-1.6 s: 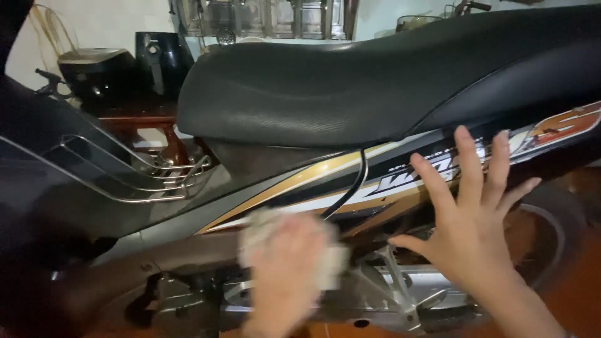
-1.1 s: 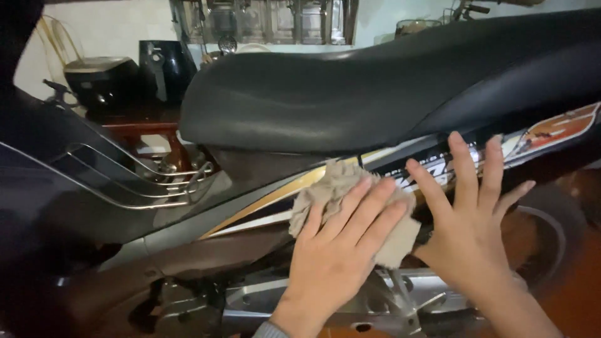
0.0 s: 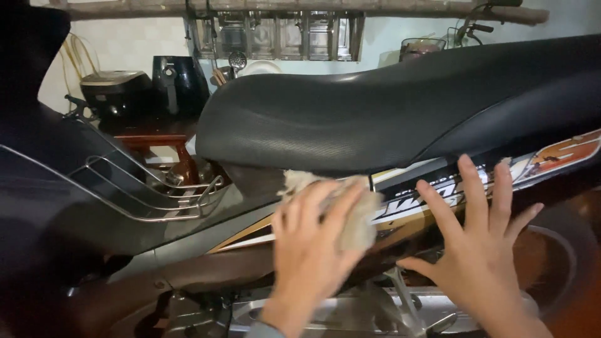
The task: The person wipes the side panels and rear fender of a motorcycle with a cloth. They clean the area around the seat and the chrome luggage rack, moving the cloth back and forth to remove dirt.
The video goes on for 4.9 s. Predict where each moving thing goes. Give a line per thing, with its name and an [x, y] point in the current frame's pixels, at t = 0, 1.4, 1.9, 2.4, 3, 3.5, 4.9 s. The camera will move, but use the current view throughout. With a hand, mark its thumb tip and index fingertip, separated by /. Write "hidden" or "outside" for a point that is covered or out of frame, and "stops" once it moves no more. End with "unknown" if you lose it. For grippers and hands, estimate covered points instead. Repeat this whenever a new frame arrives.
beige cleaning cloth: [333, 208] [259, 230] [258, 233] [260, 259] [289, 244] [285, 247] [346, 214]
left hand: [354, 231]/[348, 185] [239, 246]/[251, 211] [262, 244]/[250, 214] [279, 258]/[245, 235] [327, 258]/[307, 219] [312, 288]/[318, 238] [365, 247]/[378, 204]

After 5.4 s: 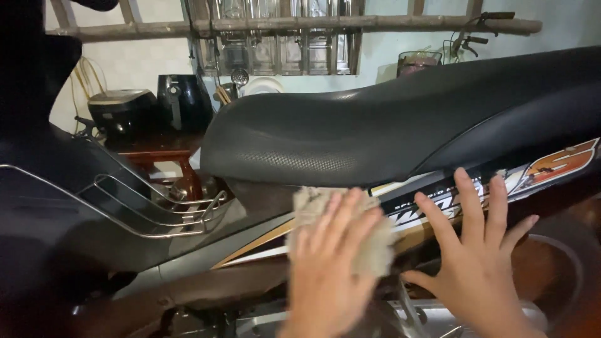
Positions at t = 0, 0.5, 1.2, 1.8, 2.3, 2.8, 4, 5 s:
beige cleaning cloth: [342, 228] [333, 228] [187, 272] [217, 255] [232, 252] [273, 251] [241, 295] [203, 293]
left hand: [364, 256]/[371, 212] [356, 255]/[359, 208] [217, 263]/[200, 243] [247, 260]/[229, 235] [270, 261]/[260, 227] [281, 270]/[275, 263] [257, 315]/[275, 285] [212, 271]/[204, 270]
right hand: [410, 284]/[419, 200] [406, 283]/[416, 201] [399, 277]/[414, 200] [401, 280]/[415, 199] [396, 278]/[411, 200] [402, 282]/[414, 200] stops

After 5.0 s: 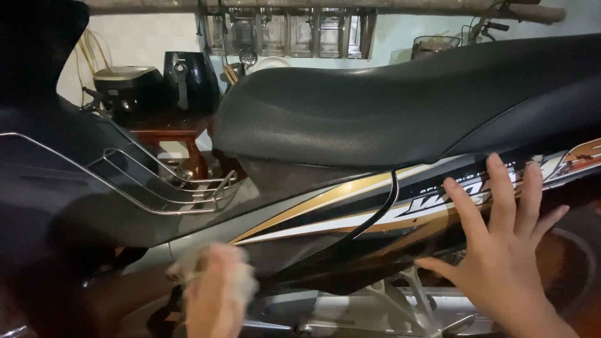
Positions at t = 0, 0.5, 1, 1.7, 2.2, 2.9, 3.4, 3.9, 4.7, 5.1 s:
beige cleaning cloth: [214, 275] [191, 252] [229, 224] [319, 210] [267, 208] [249, 196] [286, 209] [308, 206] [257, 217] [223, 240]
left hand: [223, 253]/[215, 252] [228, 243]/[216, 233] [261, 233]/[251, 201] [342, 224]/[319, 171] [285, 196]/[259, 170] [261, 183]/[246, 168] [289, 183]/[280, 185] [337, 219]/[337, 193] [292, 212]/[287, 192] [251, 232]/[241, 226]

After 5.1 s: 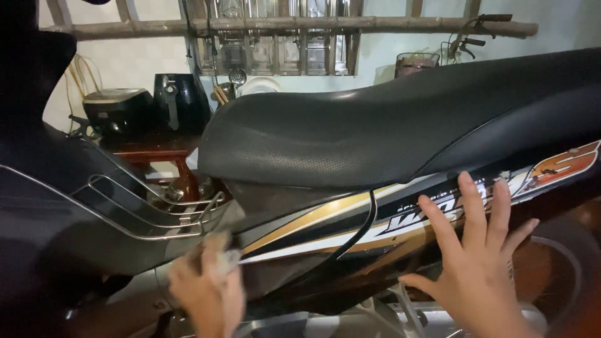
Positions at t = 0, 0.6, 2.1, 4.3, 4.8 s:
beige cleaning cloth: [208, 263] [310, 224] [334, 218] [90, 298] outside
left hand: [237, 254]/[226, 248] [319, 230]/[326, 216] [363, 245]/[355, 195] [79, 303]/[102, 275] outside

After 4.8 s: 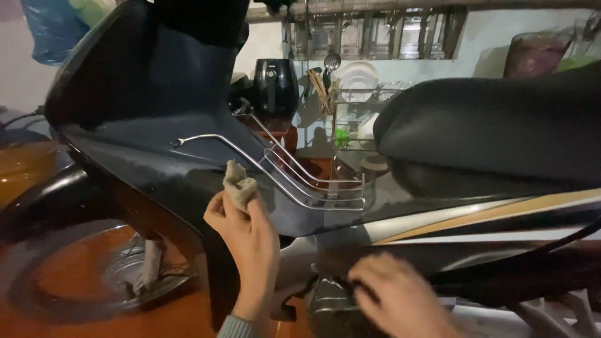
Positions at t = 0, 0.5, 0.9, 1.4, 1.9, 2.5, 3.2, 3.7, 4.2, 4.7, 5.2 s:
beige cleaning cloth: [239, 188] [182, 167] [188, 181] [191, 184] [142, 148] [185, 181] [191, 184] [136, 149] [135, 150] [146, 163] [160, 181]
left hand: [248, 193]/[251, 184] [209, 177]/[194, 148] [216, 213]/[215, 197] [212, 211]/[219, 187] [179, 177]/[175, 157] [202, 215]/[209, 191] [197, 212]/[202, 196] [171, 173]/[165, 150] [160, 165]/[139, 141] [167, 173]/[139, 156] [180, 184]/[146, 162]
right hand: [355, 300]/[348, 285] [328, 226]/[332, 189] [315, 222]/[323, 197] [310, 215]/[321, 194] [285, 196]/[301, 165] [288, 202]/[305, 180] [288, 200]/[306, 180] [287, 200]/[306, 180] stops

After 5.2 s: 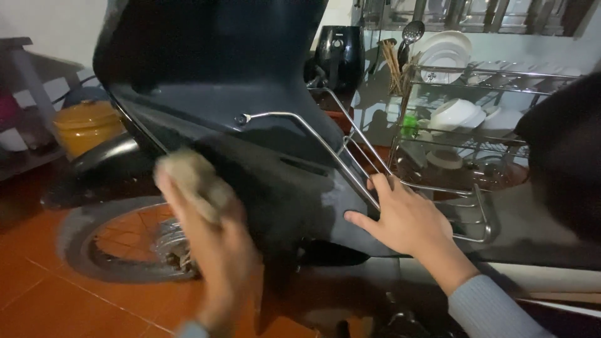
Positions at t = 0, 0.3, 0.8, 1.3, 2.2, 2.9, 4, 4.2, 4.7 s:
beige cleaning cloth: [193, 184] [141, 127] [152, 128] [147, 150] [197, 166] [243, 183] [250, 189] [223, 179] [235, 186]
left hand: [221, 191]/[176, 156] [178, 143]/[136, 108] [182, 150]/[156, 116] [185, 165]/[146, 136] [243, 186]/[232, 154] [275, 226]/[277, 186] [299, 224]/[281, 209] [273, 227]/[266, 198] [287, 227]/[281, 197]
right hand: [347, 213]/[372, 188] [349, 213]/[373, 187] [350, 214]/[374, 189] [346, 213]/[371, 186] [349, 213]/[371, 184] [351, 216]/[375, 189] [355, 221]/[385, 183] [354, 222]/[385, 183] [357, 227]/[386, 184]

